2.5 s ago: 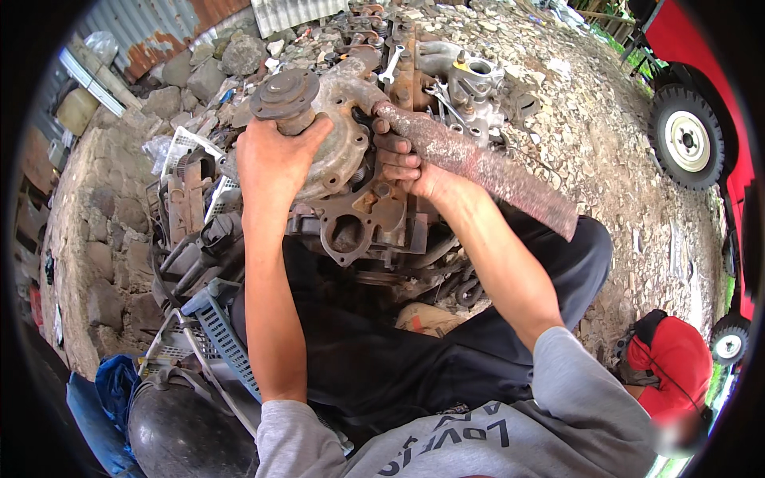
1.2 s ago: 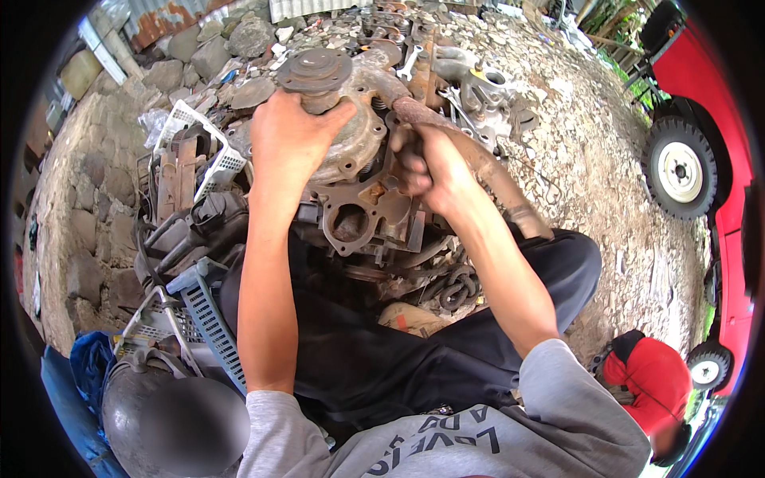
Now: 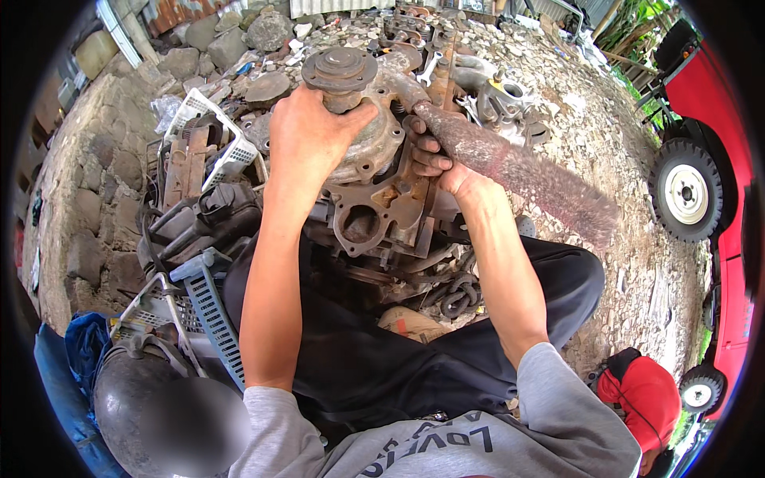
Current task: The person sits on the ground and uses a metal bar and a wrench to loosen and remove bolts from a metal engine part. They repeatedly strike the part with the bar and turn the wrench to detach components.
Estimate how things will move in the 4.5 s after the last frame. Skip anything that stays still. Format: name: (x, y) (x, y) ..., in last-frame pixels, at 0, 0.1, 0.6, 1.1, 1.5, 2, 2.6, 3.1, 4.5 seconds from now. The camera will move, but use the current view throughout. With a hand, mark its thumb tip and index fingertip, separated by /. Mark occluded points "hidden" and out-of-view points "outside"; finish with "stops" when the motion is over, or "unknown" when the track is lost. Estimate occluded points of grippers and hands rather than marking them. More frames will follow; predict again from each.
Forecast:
long reddish-brown sandpaper strip: (514, 170) (510, 173) (490, 214) (507, 164) (450, 147) (478, 216) (473, 218) (494, 198) (486, 212)
right hand: (427, 101)/(422, 127) (425, 104)/(413, 133) (450, 110)/(451, 107) (428, 102)/(417, 119) (446, 145)/(437, 182) (444, 136)/(454, 125) (424, 110)/(425, 130) (440, 115)/(449, 101) (446, 127)/(450, 121)

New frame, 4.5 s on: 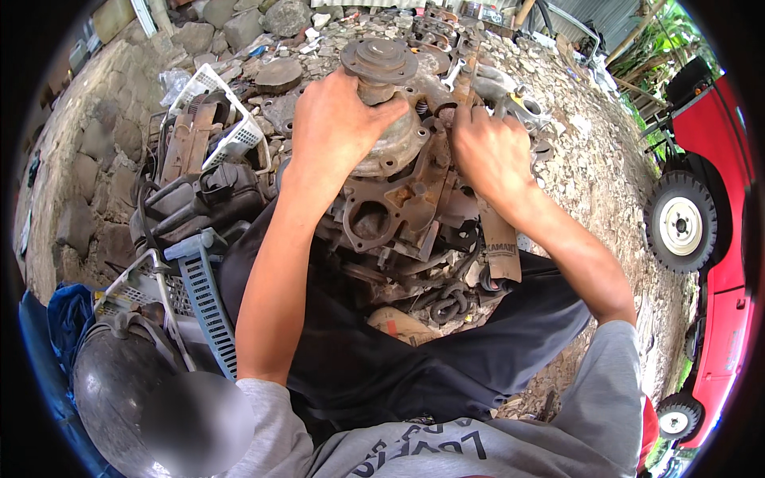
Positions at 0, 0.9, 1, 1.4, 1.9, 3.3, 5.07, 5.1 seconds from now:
metal water pump housing with pulley hub: (390, 117) (385, 118) (388, 117) (387, 117) (389, 117) (376, 102) (454, 177) (454, 177)
long reddish-brown sandpaper strip: (495, 221) (509, 212) (506, 218) (511, 198) (544, 196) (577, 205) (583, 214) (585, 213)
left hand: (400, 106)/(371, 90) (401, 109)/(369, 83) (405, 108)/(372, 84) (396, 110)/(362, 93) (388, 101)/(359, 87) (354, 106)/(337, 60) (368, 190)/(392, 146) (370, 193)/(392, 149)
right hand: (465, 134)/(470, 128) (461, 125)/(458, 102) (470, 135)/(456, 123) (453, 133)/(447, 113) (517, 162)/(509, 162) (528, 183)/(522, 187) stops

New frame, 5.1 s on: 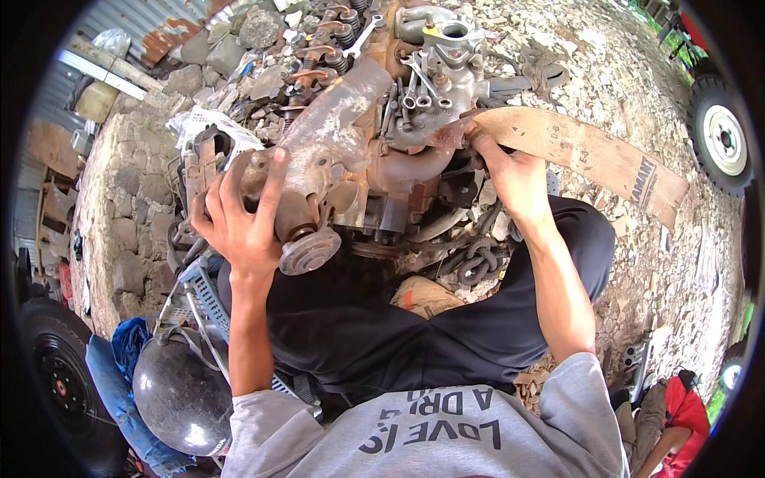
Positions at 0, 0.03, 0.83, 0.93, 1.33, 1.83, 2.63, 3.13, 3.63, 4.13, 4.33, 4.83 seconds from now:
metal water pump housing with pulley hub: (311, 165) (312, 164) (267, 115) (267, 119) (262, 124) (268, 125) (267, 107) stops
long reddish-brown sandpaper strip: (562, 141) (562, 140) (552, 143) (552, 141) (532, 145) (529, 148) (541, 157) (535, 196) (687, 186) outside outside outside
left hand: (278, 193)/(275, 152) (283, 195)/(277, 154) (265, 112)/(248, 91) (264, 115)/(248, 97) (265, 109)/(248, 105) (267, 122)/(229, 120) (354, 129)/(315, 107) (360, 127)/(314, 114) (325, 109)/(317, 98) outside/(146, 14) outside (243, 46)/(248, 58)
right hand: (472, 129)/(468, 128) (471, 128)/(467, 126) (462, 135)/(460, 134) (463, 134)/(459, 134) (443, 147)/(441, 148) (428, 150)/(426, 149) (434, 147)/(435, 143) (436, 207)/(436, 199) (626, 150)/(606, 158) (524, 2)/(528, 15) outside (405, 5)/(400, 12)

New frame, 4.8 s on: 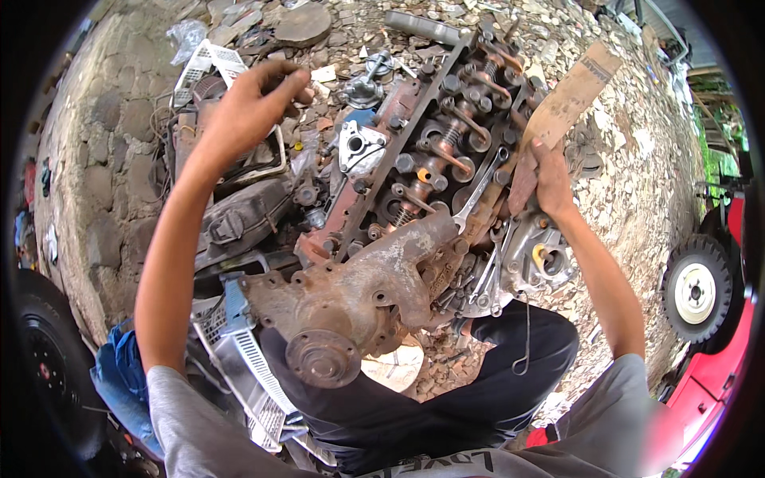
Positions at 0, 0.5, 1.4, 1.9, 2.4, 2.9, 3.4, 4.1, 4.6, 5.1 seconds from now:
long reddish-brown sandpaper strip: (558, 114) (619, 204) (593, 245) (596, 180) (570, 140) (530, 66) (490, 51) (407, 99) (419, 80) (530, 5)
slim metal tool with rod ends: hidden hidden (451, 79) (451, 79) (451, 79) (451, 79) (451, 79) (451, 79) (447, 78) outside
left hand: (308, 74)/(308, 81) (462, 148)/(396, 88) (445, 133)/(397, 91) (457, 135)/(411, 90) (462, 153)/(412, 110) (474, 158)/(430, 125) (498, 125)/(443, 129) (472, 22)/(458, 48) (489, 19)/(489, 53) (502, 23)/(482, 57)
right hand: (539, 137)/(522, 116) (590, 227)/(576, 227) (589, 288)/(584, 279) (606, 209)/(580, 223) (589, 160)/(576, 172) (553, 62)/(548, 78) (497, 40)/(518, 57) (411, 101)/(408, 94) (420, 66)/(432, 62) outside

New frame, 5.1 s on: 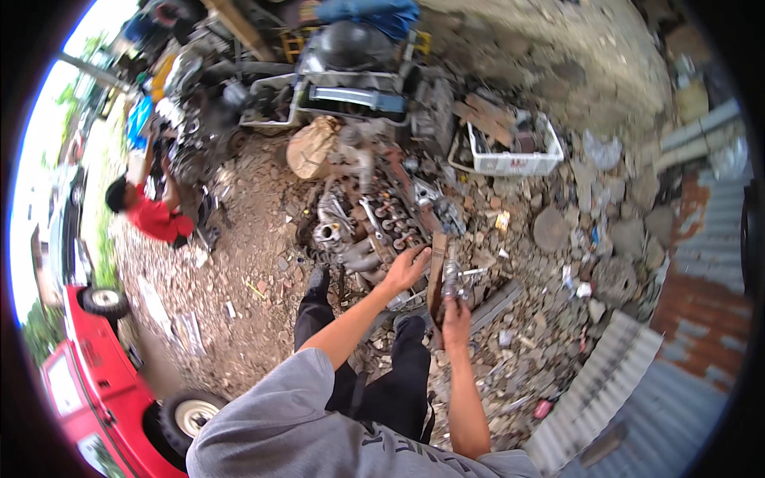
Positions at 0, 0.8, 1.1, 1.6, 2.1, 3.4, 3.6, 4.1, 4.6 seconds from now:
long reddish-brown sandpaper strip: (436, 281) (232, 326) (231, 282) (233, 242) (198, 189) (261, 135) (276, 138) (315, 154) (322, 204)
slim metal tool with rod ends: (449, 277) (223, 312) (224, 273) (233, 228) (194, 182) (260, 141) (273, 152) (303, 196) (307, 228)
left hand: (428, 251)/(423, 246) (195, 284)/(206, 279) (204, 240)/(214, 240) (217, 206)/(226, 204) (204, 160)/(212, 158) (271, 96)/(280, 101) (293, 103)/(302, 108) (355, 137)/(360, 148) (372, 152)/(383, 152)
right hand: (447, 297)/(447, 298) (218, 328)/(227, 325) (220, 289)/(233, 294) (224, 236)/(237, 235) (185, 187)/(195, 182) (251, 152)/(263, 151) (261, 164)/(272, 164) (289, 191)/(297, 194) (287, 221)/(296, 224)

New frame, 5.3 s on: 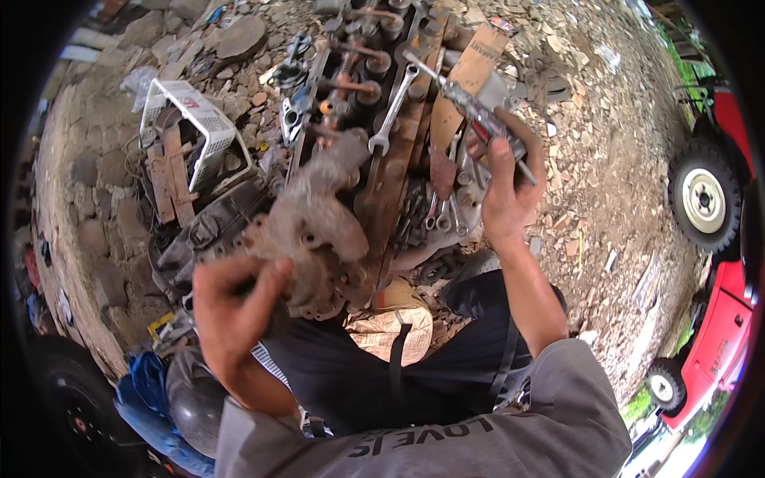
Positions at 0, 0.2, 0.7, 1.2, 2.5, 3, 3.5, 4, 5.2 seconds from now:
metal water pump housing with pulley hub: (305, 227) (296, 243) (292, 222) (287, 240) (290, 238) (289, 244) (290, 254) (291, 278) (291, 278)
slim metal tool with rod ends: (480, 117) (472, 123) (479, 98) (467, 240) (444, 293) (415, 298) (447, 288) (428, 271) (440, 270)
left hand: (280, 261)/(278, 283) (261, 228)/(269, 271) (229, 177)/(237, 164) (220, 265)/(196, 190) (295, 236)/(260, 193) (294, 233)/(262, 198) (296, 246)/(254, 210) (346, 303)/(322, 285) (406, 292)/(398, 257)
right hand: (499, 140)/(498, 115) (494, 138)/(487, 112) (496, 101)/(489, 89) (477, 250)/(486, 220) (489, 285)/(465, 268) (430, 285)/(427, 274) (459, 257)/(437, 262) (398, 277)/(364, 233) (435, 281)/(421, 250)

